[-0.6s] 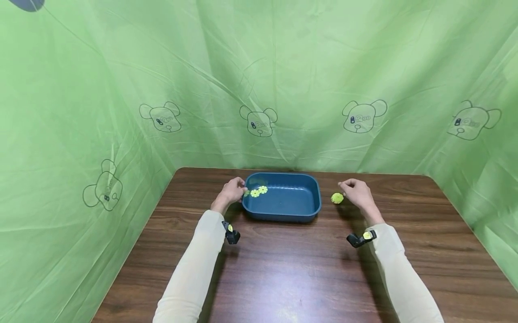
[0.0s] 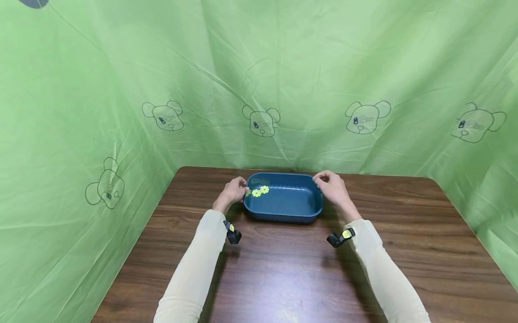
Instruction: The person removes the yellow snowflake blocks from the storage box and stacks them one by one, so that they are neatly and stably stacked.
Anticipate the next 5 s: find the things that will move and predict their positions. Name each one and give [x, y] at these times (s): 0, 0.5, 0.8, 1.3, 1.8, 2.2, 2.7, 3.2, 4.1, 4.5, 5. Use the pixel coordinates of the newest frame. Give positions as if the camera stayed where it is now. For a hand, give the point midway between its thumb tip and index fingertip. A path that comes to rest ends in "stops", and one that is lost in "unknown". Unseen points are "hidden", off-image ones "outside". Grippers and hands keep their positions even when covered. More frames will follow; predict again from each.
yellow snowflake block: [265, 189] [265, 189] [265, 189] [265, 189] [265, 189] [265, 191] [270, 197] [274, 196] [290, 192] [300, 188] [311, 189]
right hand: [314, 178] [293, 183] [283, 186] [273, 187] [266, 188] [264, 191] [272, 197] [277, 195] [294, 190] [304, 188] [317, 189]

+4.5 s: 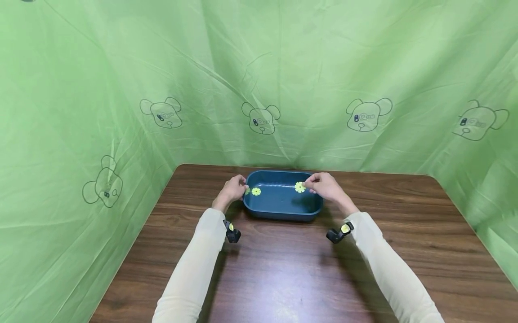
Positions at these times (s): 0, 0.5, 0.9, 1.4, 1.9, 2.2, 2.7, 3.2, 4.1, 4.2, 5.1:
yellow snowflake block: [299, 187] [311, 188] [321, 189] [333, 189] [342, 194] stops
right hand: [304, 186] [317, 187] [327, 188] [340, 189] [347, 194] [347, 195] [346, 194] [344, 186] [307, 180] [302, 182] [271, 186]

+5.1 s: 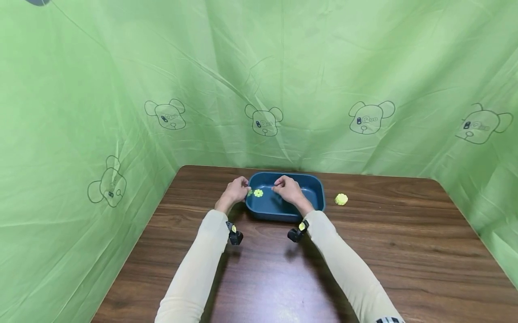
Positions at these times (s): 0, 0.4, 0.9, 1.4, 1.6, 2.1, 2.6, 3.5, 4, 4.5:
yellow snowflake block: [258, 193] [258, 193] [258, 192] [260, 196] [262, 196] [265, 197] [271, 196] [303, 189] [324, 192] [340, 193]
right hand: [273, 187] [263, 190] [258, 192] [260, 198] [262, 199] [267, 197] [274, 194] [308, 188] [330, 192] [346, 194]

